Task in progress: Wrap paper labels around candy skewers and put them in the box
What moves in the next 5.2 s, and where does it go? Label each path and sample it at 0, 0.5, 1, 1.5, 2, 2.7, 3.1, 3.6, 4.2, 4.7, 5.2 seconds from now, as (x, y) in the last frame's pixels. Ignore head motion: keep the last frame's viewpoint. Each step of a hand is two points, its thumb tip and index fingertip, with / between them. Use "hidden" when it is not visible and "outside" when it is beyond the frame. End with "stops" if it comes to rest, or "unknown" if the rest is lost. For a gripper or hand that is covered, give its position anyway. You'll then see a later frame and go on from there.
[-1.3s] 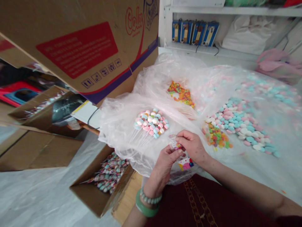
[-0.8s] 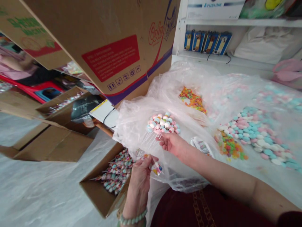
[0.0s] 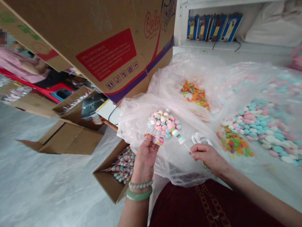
pastel marshmallow candy skewer: (181, 139) (177, 148) (175, 150) (171, 150) (169, 148) (167, 148) (169, 147) (165, 142) (164, 144) (164, 144) (168, 141)
left hand: (151, 137)/(150, 135) (147, 136)/(147, 136) (158, 135)/(160, 136) (154, 136)/(158, 136) (157, 138)/(159, 138) (156, 135)/(158, 133) (161, 138)/(165, 136) (163, 135)/(165, 136) (154, 133)/(157, 130) (155, 132)/(158, 131) (164, 137)/(163, 134)
right hand: (192, 155)/(192, 157) (193, 156)/(193, 161) (189, 159)/(190, 163) (185, 161)/(185, 163) (184, 157)/(185, 161) (182, 158)/(182, 164) (183, 159)/(182, 162) (176, 152)/(177, 156) (177, 154)/(178, 158) (178, 158)/(177, 159) (181, 151)/(180, 153)

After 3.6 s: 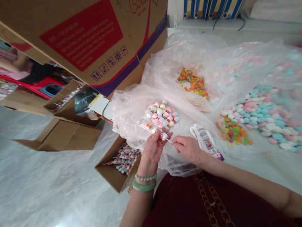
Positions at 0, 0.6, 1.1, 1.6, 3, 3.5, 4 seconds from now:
left hand: (159, 129)/(162, 129) (150, 127)/(153, 124) (151, 126)/(153, 125) (160, 130)/(159, 127) (158, 126)/(160, 124) (160, 125)/(162, 125) (153, 126)/(156, 127)
right hand: (174, 144)/(175, 149) (175, 146)/(176, 151) (175, 151)/(174, 152) (178, 144)/(178, 146) (176, 142)/(177, 147) (174, 142)/(174, 146) (176, 142)/(176, 144)

